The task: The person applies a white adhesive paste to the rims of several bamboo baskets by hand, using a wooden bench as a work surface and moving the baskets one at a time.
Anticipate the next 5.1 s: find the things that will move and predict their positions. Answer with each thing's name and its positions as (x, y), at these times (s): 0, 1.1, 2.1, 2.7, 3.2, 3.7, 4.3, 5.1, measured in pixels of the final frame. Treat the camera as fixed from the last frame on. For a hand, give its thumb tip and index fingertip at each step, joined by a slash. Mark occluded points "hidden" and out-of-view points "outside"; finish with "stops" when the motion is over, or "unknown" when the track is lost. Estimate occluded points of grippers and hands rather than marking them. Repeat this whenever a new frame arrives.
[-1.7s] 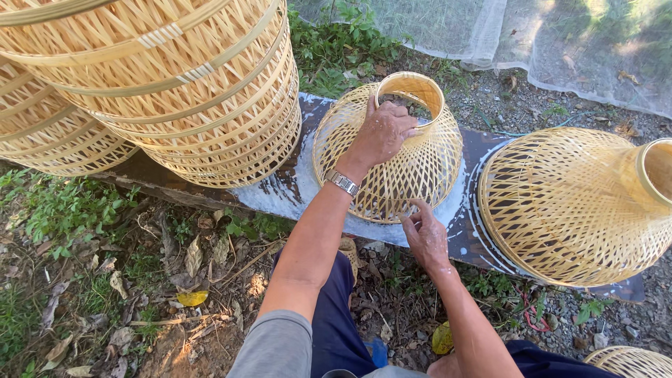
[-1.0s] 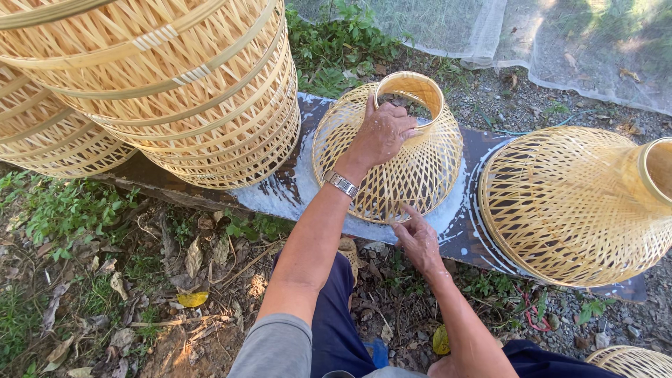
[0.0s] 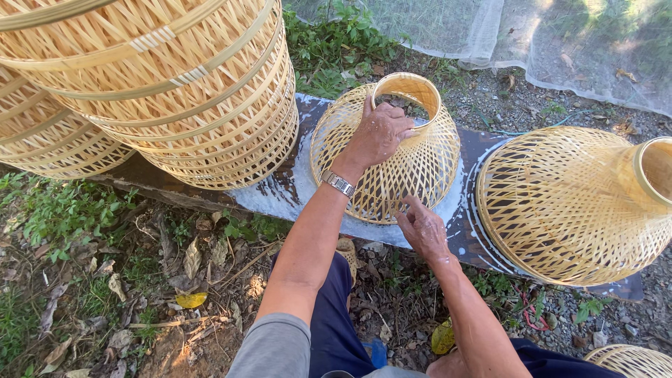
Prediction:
bell-shaped woven bamboo basket: (386, 151) (386, 151) (415, 129) (421, 136) (421, 141) (424, 153) (406, 160) (400, 158)
left hand: (412, 134)/(411, 129) (414, 132)/(411, 127) (364, 71)/(359, 67) (368, 74)/(363, 70) (370, 77)/(366, 75) (403, 99)/(400, 84) (420, 102)/(422, 83) (412, 99)/(409, 87)
right hand: (399, 215)/(405, 202) (391, 218)/(398, 200) (474, 200)/(436, 166) (468, 185)/(431, 158) (453, 200)/(427, 168) (470, 214)/(471, 203) (410, 225)/(436, 200) (427, 220)/(455, 202)

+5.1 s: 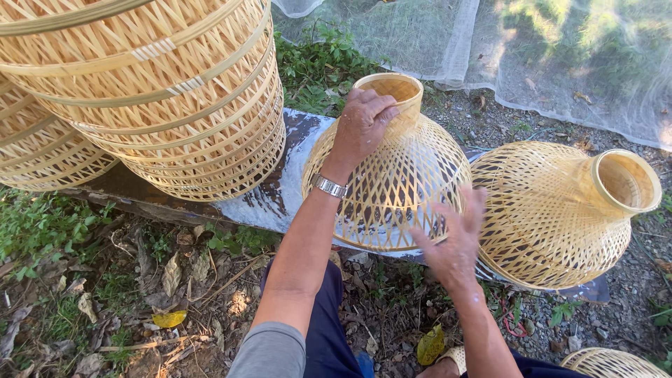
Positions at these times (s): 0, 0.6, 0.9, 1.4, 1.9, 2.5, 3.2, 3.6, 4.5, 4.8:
bell-shaped woven bamboo basket: (387, 168) (389, 168) (389, 168) (385, 168) (394, 167) (401, 173) (415, 175) (392, 157) (403, 172) (405, 169)
left hand: (397, 114)/(395, 103) (403, 116)/(401, 104) (403, 116)/(401, 105) (390, 111)/(387, 102) (392, 116)/(388, 109) (401, 125)/(396, 116) (403, 122)/(401, 112) (396, 119)/(396, 102) (408, 126)/(406, 114) (404, 125)/(403, 113)
right hand: (413, 227)/(438, 209) (370, 226)/(384, 207) (372, 226)/(387, 211) (404, 216)/(443, 190) (413, 226)/(449, 201) (404, 244)/(432, 214) (471, 226)/(492, 209) (432, 231)/(463, 209) (405, 227)/(424, 213) (420, 232)/(442, 212)

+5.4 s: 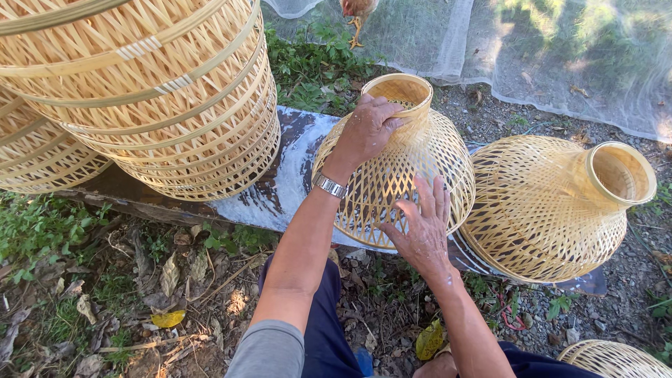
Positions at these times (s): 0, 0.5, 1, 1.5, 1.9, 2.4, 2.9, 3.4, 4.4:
bell-shaped woven bamboo basket: (395, 168) (393, 169) (398, 164) (372, 163) (376, 158) (375, 157) (373, 158) stops
left hand: (401, 124)/(402, 110) (401, 126)/(404, 114) (396, 131)/(395, 121) (395, 143)/(397, 136) (401, 142)/(400, 135) (402, 142)/(400, 136) (401, 143)/(400, 137) (401, 143)/(399, 138) (395, 140)/(400, 137)
right hand: (378, 228)/(396, 207) (378, 224)/(395, 210) (457, 215)/(475, 210) (410, 238)/(426, 225) (359, 227)/(364, 204) (352, 218)/(362, 202) (352, 220)/(360, 201) (342, 220)/(353, 198) (372, 254)/(376, 239)

